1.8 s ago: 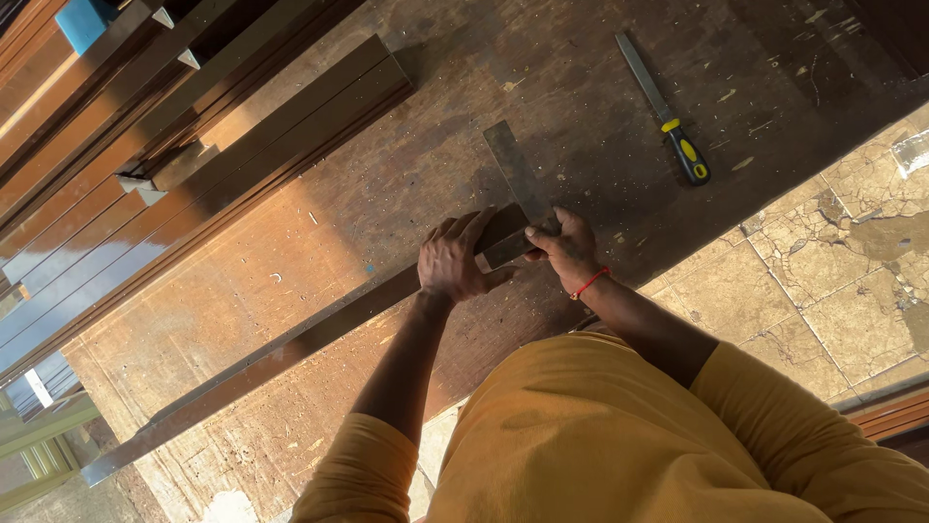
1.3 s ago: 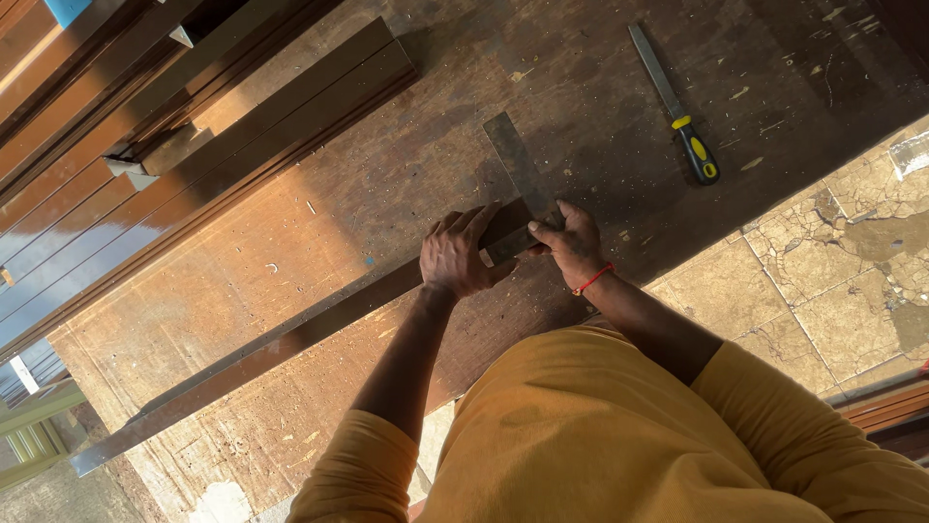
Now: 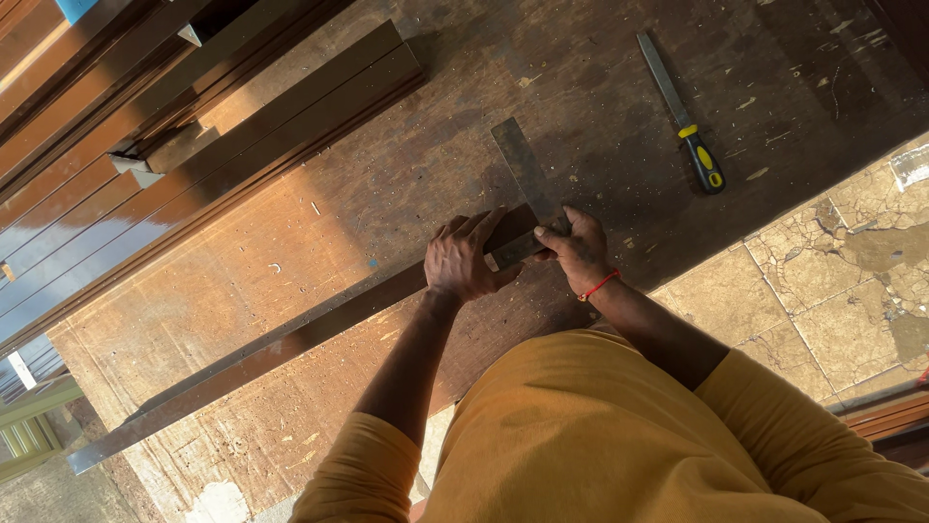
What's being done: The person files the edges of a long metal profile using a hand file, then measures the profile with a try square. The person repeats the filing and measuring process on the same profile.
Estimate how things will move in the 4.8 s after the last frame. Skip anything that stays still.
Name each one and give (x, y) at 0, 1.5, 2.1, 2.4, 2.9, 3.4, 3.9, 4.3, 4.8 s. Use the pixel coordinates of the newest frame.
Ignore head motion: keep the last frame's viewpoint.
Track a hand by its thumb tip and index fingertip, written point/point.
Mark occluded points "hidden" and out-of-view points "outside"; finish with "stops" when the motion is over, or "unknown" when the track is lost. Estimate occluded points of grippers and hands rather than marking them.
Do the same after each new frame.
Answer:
long brown metal profile: (302, 338) (300, 341) (298, 341) (295, 339) (293, 340) (295, 340) (297, 338) (294, 341) (402, 361)
metal try square: (534, 190) (531, 188) (530, 185) (531, 184) (531, 186) (532, 187) (589, 177) (588, 169) (588, 169)
left hand: (517, 267)/(499, 206) (517, 266)/(497, 208) (515, 268)/(494, 208) (514, 267)/(496, 207) (513, 266)/(494, 207) (512, 266)/(493, 207) (511, 259)/(495, 211) (498, 244)/(480, 204) (323, 366)/(341, 354)
right hand: (539, 227)/(540, 222) (528, 216)/(555, 215) (529, 213)/(567, 210) (533, 217)/(559, 213) (531, 217)/(543, 217) (569, 208)/(568, 209) (597, 199)/(611, 204) (506, 242)/(520, 177) (583, 267)/(571, 225)

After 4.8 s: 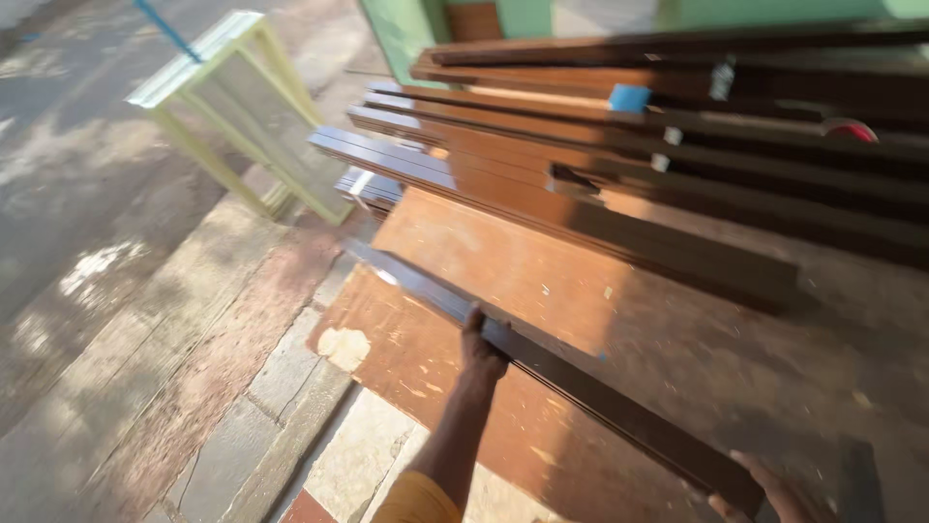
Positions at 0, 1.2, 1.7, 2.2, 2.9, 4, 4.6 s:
long brown metal profile: (530, 359) (528, 330) (496, 283) (498, 292) stops
metal try square: (811, 403) (811, 403) (818, 438) (801, 441) (750, 423) stops
left hand: (475, 302)/(482, 308) (472, 307)/(485, 271) (644, 401)/(669, 349) (682, 427)/(714, 374) (677, 456)/(718, 379) (671, 451)/(715, 381) (671, 449)/(714, 379)
right hand: (746, 459)/(771, 422) (807, 427)/(799, 408) (782, 451)/(837, 455) (789, 462)/(816, 478) (735, 450)/(737, 442) stops

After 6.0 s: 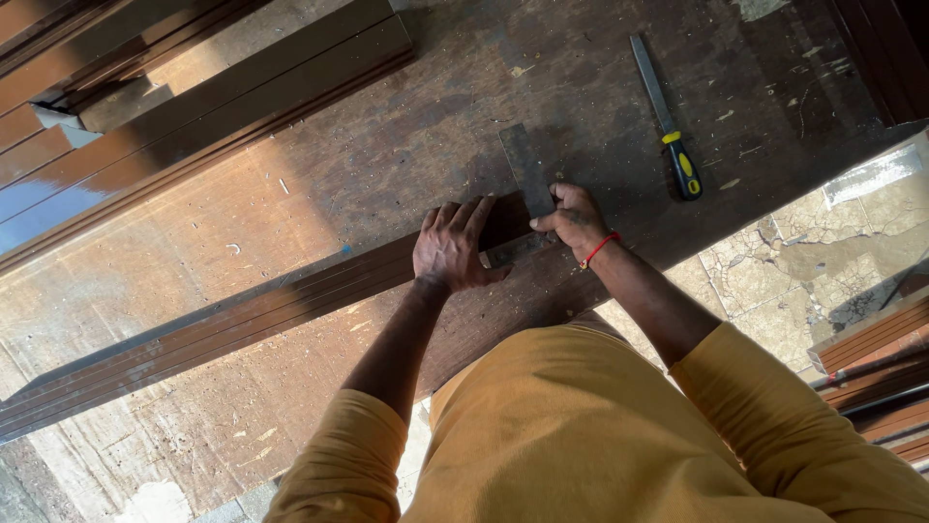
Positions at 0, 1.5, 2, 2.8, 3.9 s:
left hand: (506, 273)/(485, 193) (507, 272)/(485, 194) (507, 275)/(484, 193) (502, 230)/(491, 208) (514, 263)/(495, 205)
right hand: (534, 224)/(531, 203) (536, 207)/(535, 204) (534, 208)/(531, 204) (554, 207)/(552, 211) (552, 197)/(548, 202)

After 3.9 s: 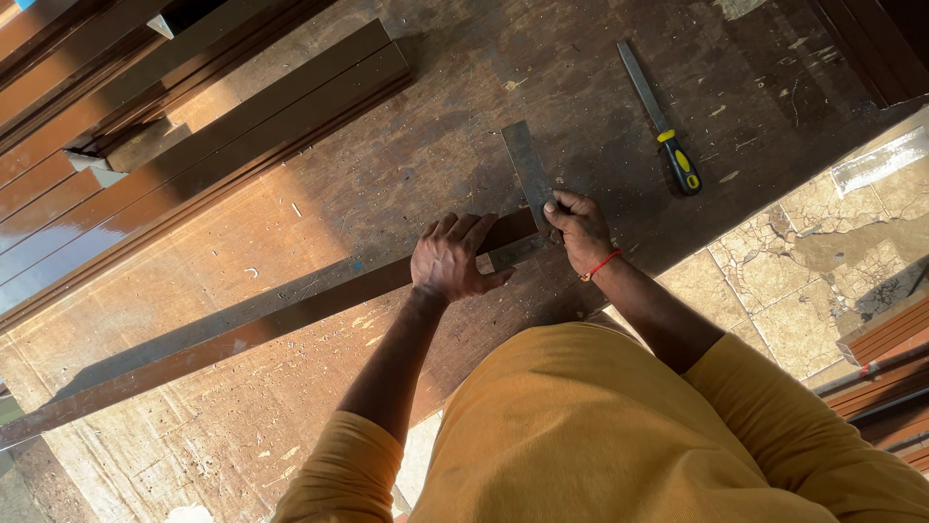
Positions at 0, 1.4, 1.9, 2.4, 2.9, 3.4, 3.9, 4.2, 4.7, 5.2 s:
long brown metal profile: (269, 325) (297, 277) (292, 279) (285, 284) (290, 283) (292, 286) (266, 295) (265, 294) (260, 306) (264, 302)
metal try square: (534, 190) (582, 119) (583, 116) (584, 118) (585, 110) (597, 123) (585, 120) stops
hand file with black and yellow handle: (660, 123) (660, 123) (660, 123) (660, 123) (660, 123) (660, 123) (649, 107) (755, 62) (722, 88) (527, 231)
left hand: (512, 270)/(489, 215) (494, 158)/(485, 134) (496, 161)/(484, 129) (499, 161)/(487, 130) (499, 161)/(484, 127) (522, 228)/(497, 127) (484, 230)/(469, 173) (482, 232)/(462, 176) (484, 238)/(462, 181) (494, 239)/(480, 176)
right hand: (545, 205)/(542, 210) (594, 176)/(587, 145) (593, 175)/(589, 155) (595, 177)/(584, 148) (595, 173)/(592, 157) (619, 169)/(613, 153) (618, 132)/(628, 115) (670, 129)/(699, 90) (723, 110)/(736, 83) (523, 235)/(521, 202)

